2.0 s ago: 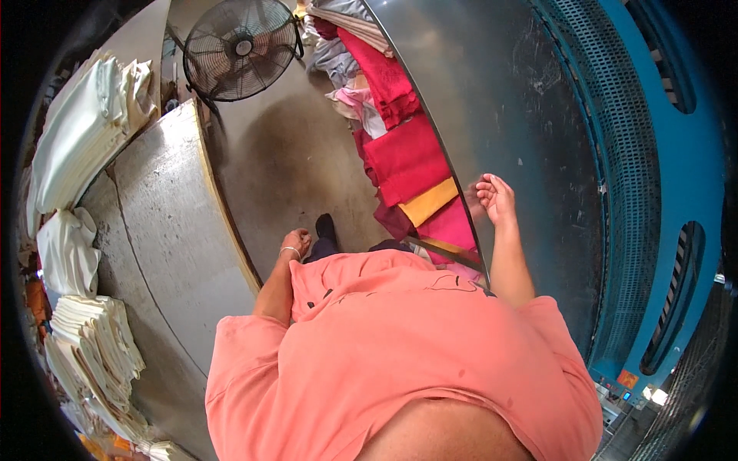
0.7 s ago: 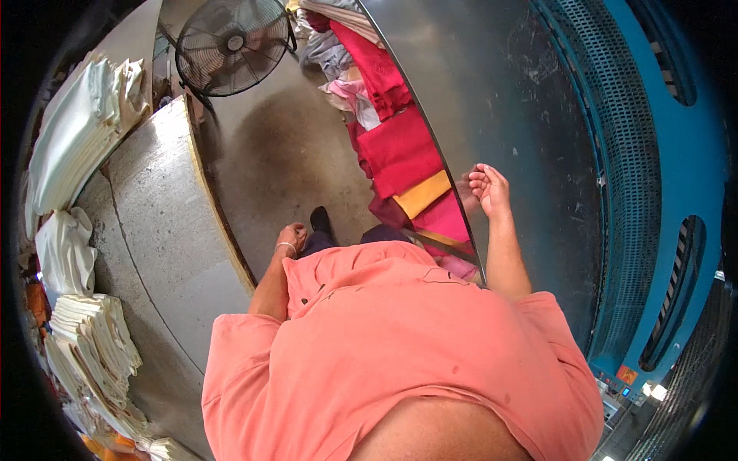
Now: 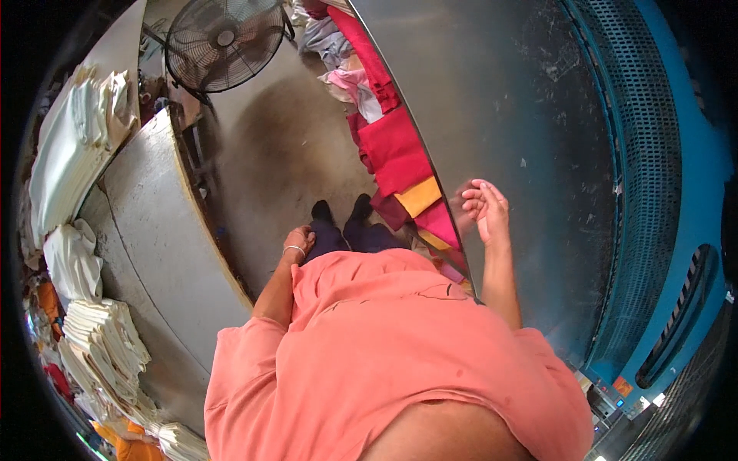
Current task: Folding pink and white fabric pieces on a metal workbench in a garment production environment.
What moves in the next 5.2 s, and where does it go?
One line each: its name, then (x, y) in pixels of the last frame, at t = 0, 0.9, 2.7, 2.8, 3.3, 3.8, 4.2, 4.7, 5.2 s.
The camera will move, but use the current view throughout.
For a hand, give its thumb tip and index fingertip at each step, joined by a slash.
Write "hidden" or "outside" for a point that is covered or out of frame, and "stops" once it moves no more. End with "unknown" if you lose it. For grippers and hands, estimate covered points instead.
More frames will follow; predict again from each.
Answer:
crumpled pale satin cloth: (339, 81) (339, 81) (339, 81) (335, 79) (359, 86) (359, 85) (344, 90) (336, 87) (336, 87)
left hand: (312, 232)/(310, 229) (272, 202)/(272, 199) (343, 179)/(345, 179) (343, 178)/(346, 175) (340, 174)/(344, 173) (342, 172)/(345, 169) (341, 172)/(344, 171) (336, 189)/(339, 187) (329, 197)/(331, 196)
right hand: (486, 184)/(476, 183) (348, 161)/(349, 165) (343, 92)/(348, 88) (341, 82)/(346, 75) (378, 98)/(376, 94) (380, 101)/(379, 98) (371, 103)/(369, 100) (354, 127)/(354, 126) (331, 184)/(335, 193)

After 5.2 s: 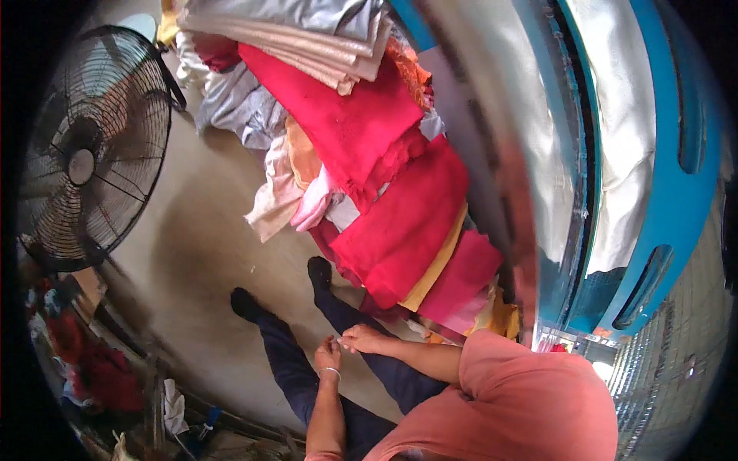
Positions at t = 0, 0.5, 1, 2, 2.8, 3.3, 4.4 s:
left hand: (333, 343)/(331, 337) (366, 383)/(365, 372) unknown
right hand: (339, 341)/(347, 346) (366, 370)/(367, 371) (395, 360)/(390, 360) (428, 348)/(418, 345) (400, 403)/(397, 398) (393, 433)/(387, 431) (547, 342)/(542, 339)

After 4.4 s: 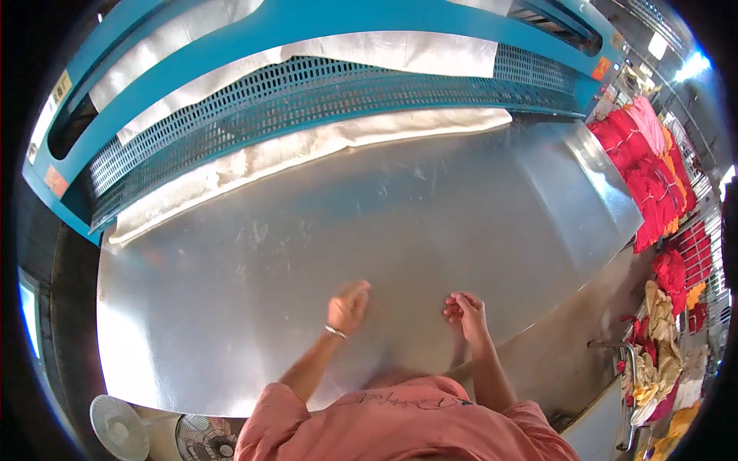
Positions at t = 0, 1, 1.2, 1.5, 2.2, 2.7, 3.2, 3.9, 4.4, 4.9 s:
cream satin tablecloth: (306, 148) (338, 225) (326, 249) (381, 262) (330, 257) (370, 268) (437, 280) (375, 273) (542, 412) outside
left hand: (364, 294)/(368, 290) (227, 335)/(224, 326) (233, 344)/(231, 339) (395, 339)/(397, 324) (178, 326)/(176, 331) (303, 286)/(304, 270) (453, 367)/(438, 343) (324, 342)/(325, 342) (512, 407)/(516, 408) outside/(541, 455)
right hand: (459, 295)/(453, 297) (445, 251)/(433, 251) (485, 256)/(474, 253) (589, 265)/(592, 260) (456, 292)/(453, 284) (490, 287)/(489, 283) (456, 289)/(456, 264) (404, 277)/(402, 277) (562, 447)/(564, 441) outside

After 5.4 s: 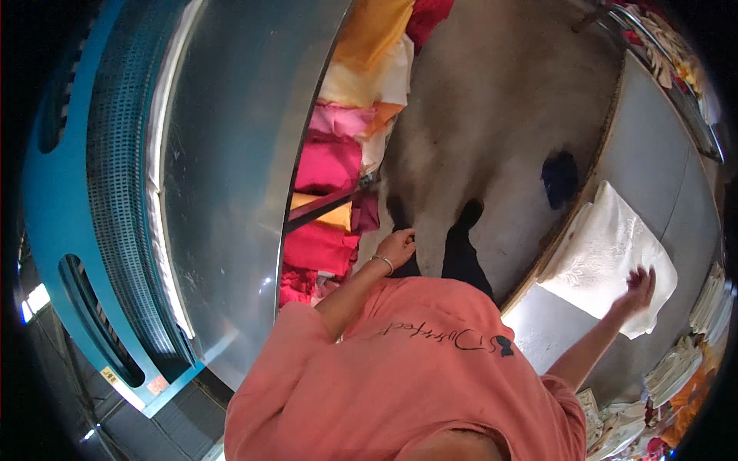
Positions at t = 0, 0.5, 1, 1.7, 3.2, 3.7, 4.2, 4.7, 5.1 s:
folded white cloth: (395, 75) (395, 75) (395, 75) (395, 75) (398, 117) (404, 161) (395, 195) (673, 115) (689, 159)
pale yellow satin cloth: (349, 85) (349, 85) (349, 85) (332, 73) (353, 94) stops
left hand: (414, 244)/(412, 232) (379, 218)/(381, 210) (404, 96)/(403, 77) (344, 92)/(342, 79) (359, 145)/(368, 143) (391, 178)/(397, 179) (344, 178)/(359, 180) (603, 17)/(610, 25) (660, 64)/(660, 48)
right hand: (643, 277)/(646, 268) (430, 230)/(428, 226) (434, 223)/(428, 222) (438, 145)/(433, 146) (407, 149)/(414, 148) (470, 244)/(461, 244) (480, 191)/(458, 185) (691, 195)/(685, 179) (658, 185)/(656, 185)

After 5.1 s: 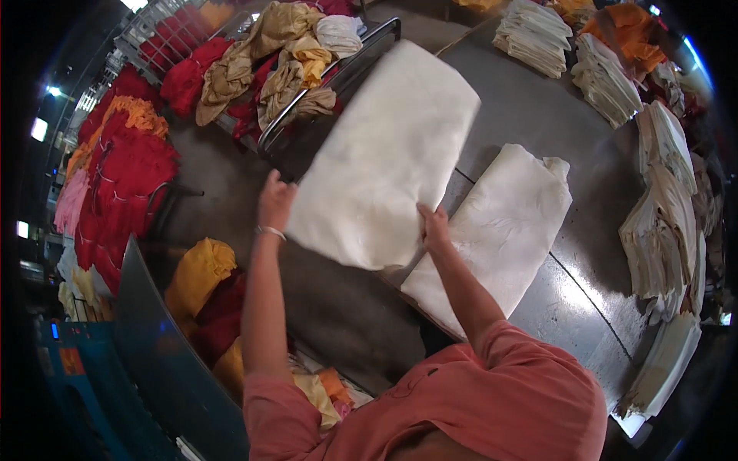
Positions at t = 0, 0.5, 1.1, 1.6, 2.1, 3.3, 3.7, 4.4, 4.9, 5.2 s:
left hand: (294, 193)/(280, 178) (350, 387)/(340, 381) outside outside outside outside outside outside outside outside
right hand: (418, 203)/(420, 198) (395, 240)/(392, 248) outside outside outside outside outside outside outside outside

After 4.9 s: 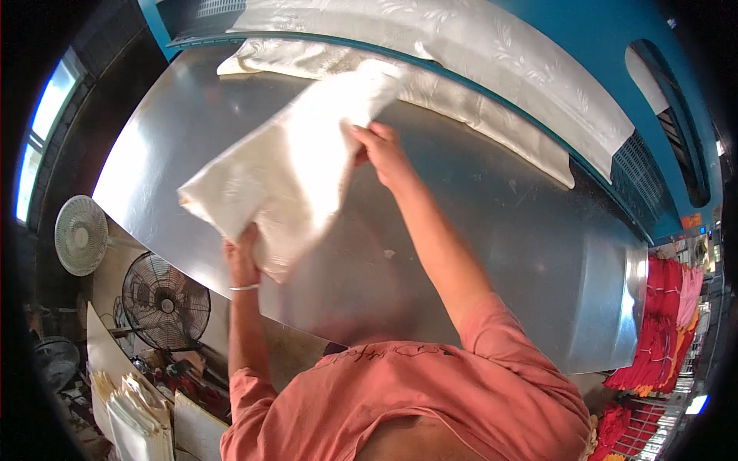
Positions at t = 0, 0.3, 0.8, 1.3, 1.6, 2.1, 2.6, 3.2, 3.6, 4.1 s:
cream satin tablecloth: (288, 167) (210, 170) (211, 164) stops
cream satin tablecloth: (427, 90) (427, 90) (440, 79) (474, 155) (491, 200) (449, 235) (493, 246) (518, 270) (475, 265) (372, 245)
left hand: (250, 230)/(246, 220) (179, 230)/(171, 229) (399, 105)/(404, 101) (432, 257)/(440, 254) (350, 242)/(355, 237) (512, 308)/(512, 275) (326, 220)/(316, 202) (456, 342)/(454, 316) (362, 313)/(340, 297) (338, 270)/(343, 261)
right hand: (353, 130)/(347, 134) (342, 170)/(338, 163) (507, 255)/(503, 251) (521, 252)/(509, 245) (530, 281)/(527, 272) (528, 277)/(536, 267) (501, 318)/(507, 312) (505, 280)/(505, 267) (502, 272)/(495, 265) (453, 193)/(450, 190)

